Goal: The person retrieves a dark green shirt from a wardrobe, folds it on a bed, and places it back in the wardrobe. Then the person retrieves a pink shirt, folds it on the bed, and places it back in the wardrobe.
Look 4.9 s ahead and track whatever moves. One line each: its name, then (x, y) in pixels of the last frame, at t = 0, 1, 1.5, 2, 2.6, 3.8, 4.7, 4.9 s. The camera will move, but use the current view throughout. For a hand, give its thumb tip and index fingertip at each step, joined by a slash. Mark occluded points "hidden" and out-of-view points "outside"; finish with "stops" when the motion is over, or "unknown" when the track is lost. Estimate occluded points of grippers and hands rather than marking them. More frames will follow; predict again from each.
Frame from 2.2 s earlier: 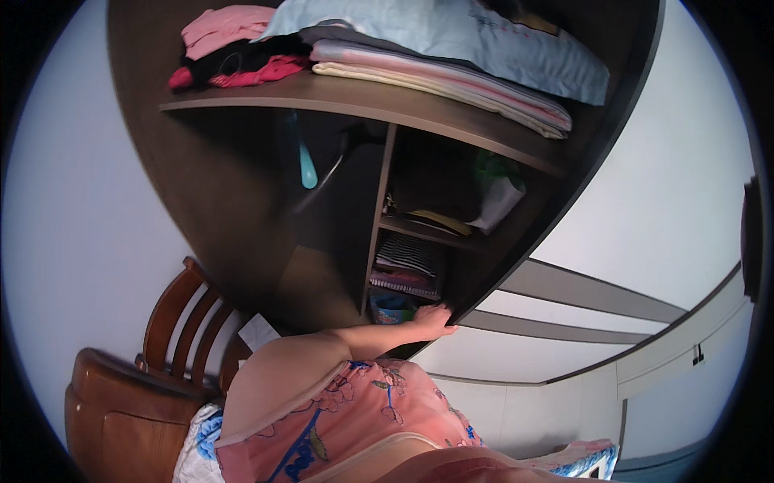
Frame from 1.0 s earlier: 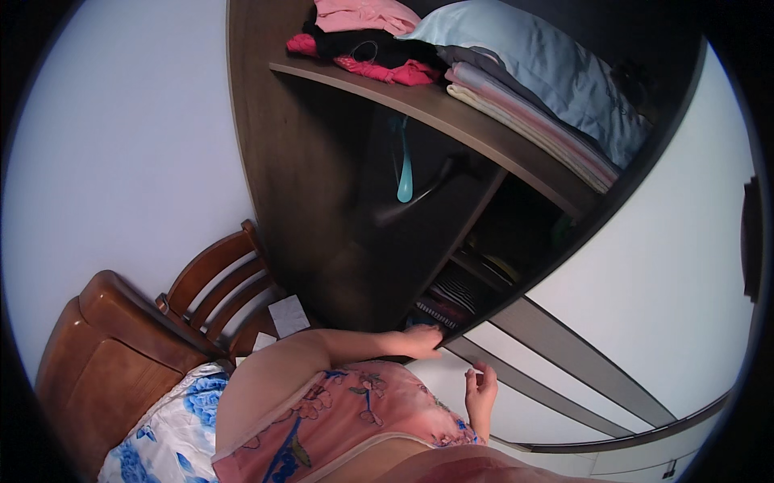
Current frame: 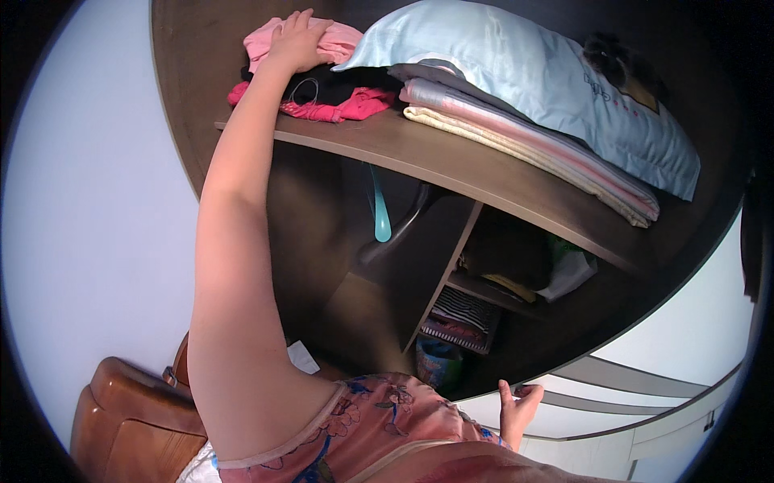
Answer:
pink shorts: (296, 36) (216, 13) (137, 58) (427, 280) (419, 352) (494, 433) outside outside
pink short-sleeved shirt: (333, 48) (261, 37) (254, 104) (410, 374) (475, 350) outside outside outside
left hand: (325, 55)/(329, 19) (223, 12)/(219, 13) (169, 56)/(185, 40) (396, 308)/(392, 301) (440, 383)/(439, 336) (502, 425)/(510, 429) outside outside
right hand: (503, 385)/(525, 391) (534, 396)/(547, 402) (494, 392)/(498, 392) (465, 331)/(438, 318) (480, 350)/(441, 330) outside outside outside

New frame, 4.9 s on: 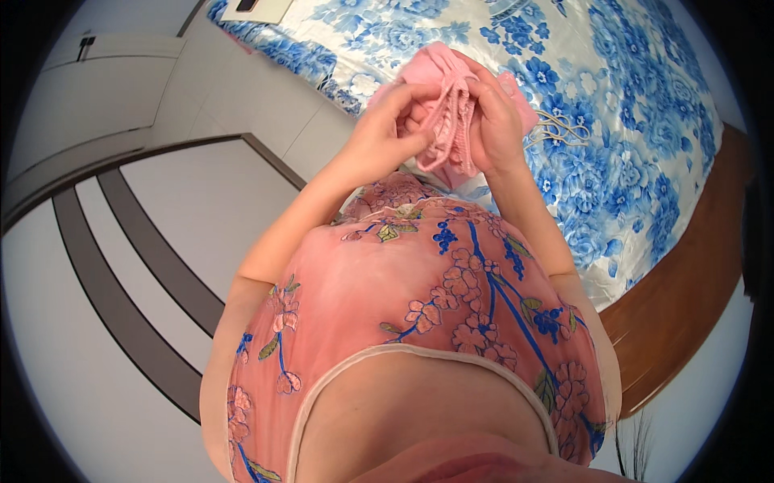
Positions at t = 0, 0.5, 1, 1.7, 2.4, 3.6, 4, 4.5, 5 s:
pink shorts: (444, 109) (358, 76) outside (357, 109) (380, 19) (340, 66) (318, 75) (333, 71) (350, 78)
left hand: (436, 137)/(437, 95) (273, 30)/outside outside (224, 18)/(249, 5) outside (278, 87)/(270, 89) (234, 84)/(238, 85) (247, 41)/(256, 41) (337, 15)/(337, 15)
right hand: (466, 80)/(448, 54) (425, 37)/(419, 27) outside (485, 101)/(444, 58) outside (376, 109)/(388, 111) (353, 140)/(356, 134) (368, 147)/(374, 148) (415, 114)/(414, 122)

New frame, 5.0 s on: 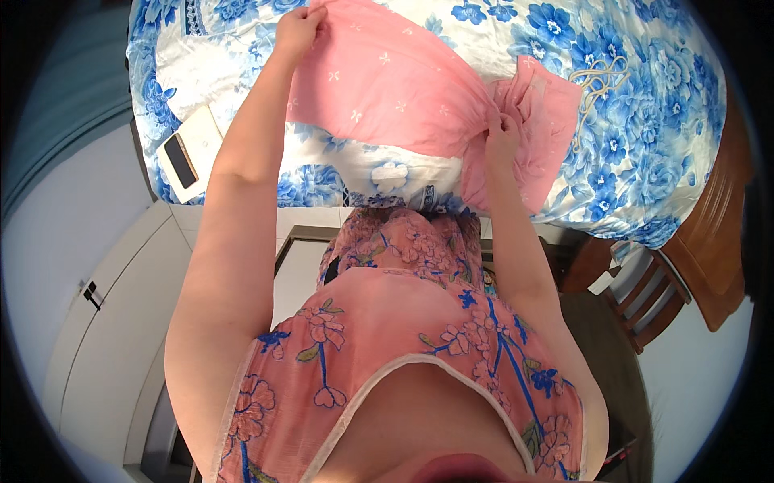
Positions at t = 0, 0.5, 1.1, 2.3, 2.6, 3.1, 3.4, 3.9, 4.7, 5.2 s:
pink shorts: (387, 85) (382, 79) (382, 79) (373, 102) (354, 90) (355, 94) (337, 86) stops
pink short-sleeved shirt: (532, 130) (532, 130) (532, 130) (532, 130) (532, 130) (539, 141) (560, 150) (549, 167) (545, 172) (583, 212)
left hand: (320, 24)/(318, 21) (353, 122)/(337, 102) (272, 77)/(276, 67) (395, 169)/(403, 148) (347, 130)/(345, 122) (332, 156)/(318, 147) (457, 187)/(452, 162) (449, 159)/(447, 159) (551, 135)/(544, 128) (575, 328)/(577, 325)
right hand: (488, 109)/(487, 114) (477, 107)/(484, 107) (512, 105)/(512, 109) (422, 148)/(432, 127) (400, 158)/(413, 128) (539, 158)/(555, 149) (605, 181)/(601, 172) (606, 228)/(605, 229) (569, 215)/(571, 209) (574, 191)/(563, 184)

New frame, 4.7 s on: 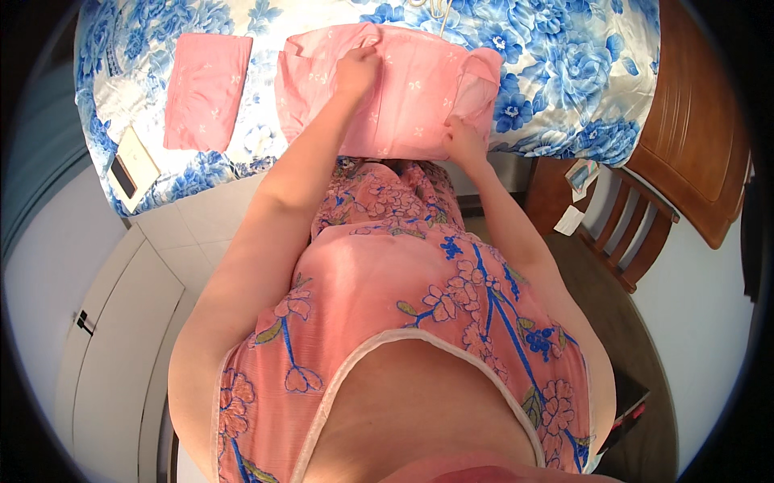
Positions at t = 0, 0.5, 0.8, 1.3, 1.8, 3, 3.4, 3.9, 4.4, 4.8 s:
pink short-sleeved shirt: (393, 94) (395, 107) (423, 152) (578, 195) (303, 289) (137, 316) (141, 340) (105, 264) (81, 265) (66, 284)
left hand: (376, 56)/(374, 54) (430, 236)/(434, 233) (359, 137)/(406, 117) (419, 191)/(459, 61) (61, 158)/(70, 139) unknown
right hand: (447, 131)/(450, 125) (395, 93)/(394, 94) (359, 224)/(363, 222) (708, 188)/(675, 135) unknown

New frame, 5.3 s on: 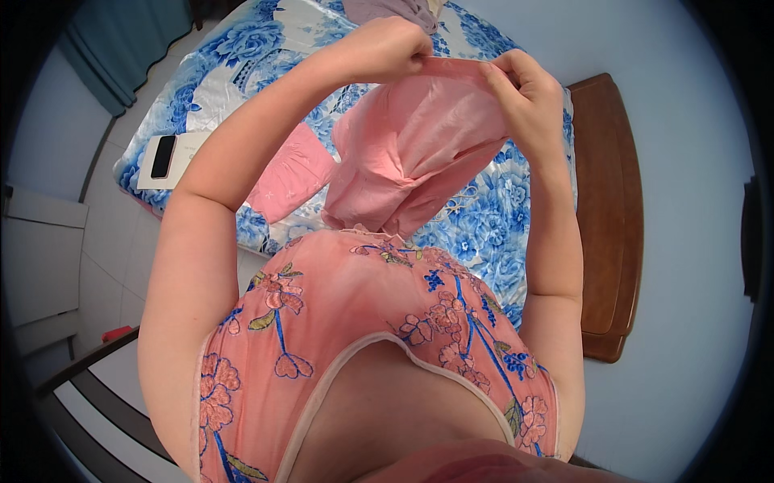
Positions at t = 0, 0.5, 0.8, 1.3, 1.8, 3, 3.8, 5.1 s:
pink short-sleeved shirt: (411, 145) (418, 127) (404, 127) (401, 138) (432, 139) (406, 107) (413, 82) (425, 85)
left hand: (414, 65)/(420, 58) (389, 49)/(383, 52) (453, 61)/(436, 57) (370, 68)/(373, 65) (423, 91)/(450, 42) outside/(510, 1) outside outside
right hand: (485, 67)/(492, 73) (520, 97)/(521, 102) (475, 86)/(483, 68) (474, 71)/(472, 65) (519, 51)/(509, 41) (450, 87)/(457, 78) (519, 73)/(498, 76) (569, 86)/(578, 69)

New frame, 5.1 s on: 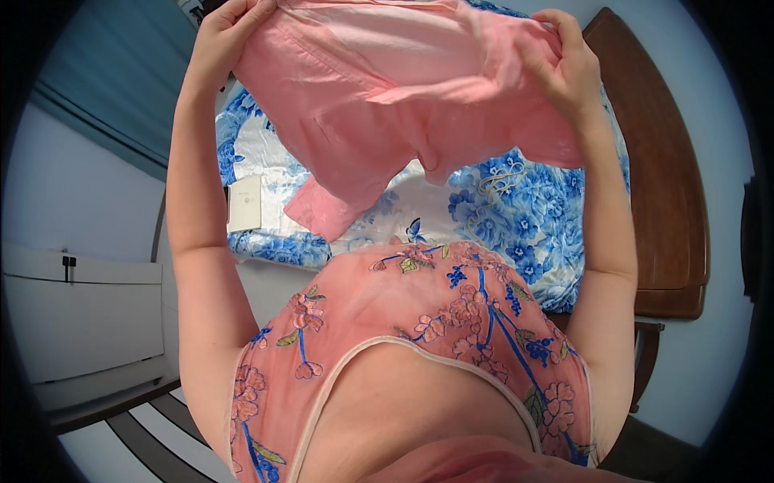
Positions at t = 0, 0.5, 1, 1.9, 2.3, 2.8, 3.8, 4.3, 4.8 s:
pink short-sleeved shirt: (399, 97) (394, 109) (407, 125) (476, 132) (563, 169) (520, 162) (427, 202) (419, 209) (425, 173)
left hand: (266, 0)/(266, 11) outside (280, 33)/(272, 30) outside outside (437, 39)/(442, 44) (348, 234)/(337, 244) (351, 279)/(353, 282) (327, 161)/(338, 164)
right hand: (538, 39)/(539, 18) (562, 63)/(550, 51) (596, 63)/(581, 60) (637, 85)/(629, 78) (704, 160)/(701, 149) (547, 205)/(538, 208) (517, 261)/(516, 266) (519, 261)/(522, 265) (532, 175)/(527, 175)

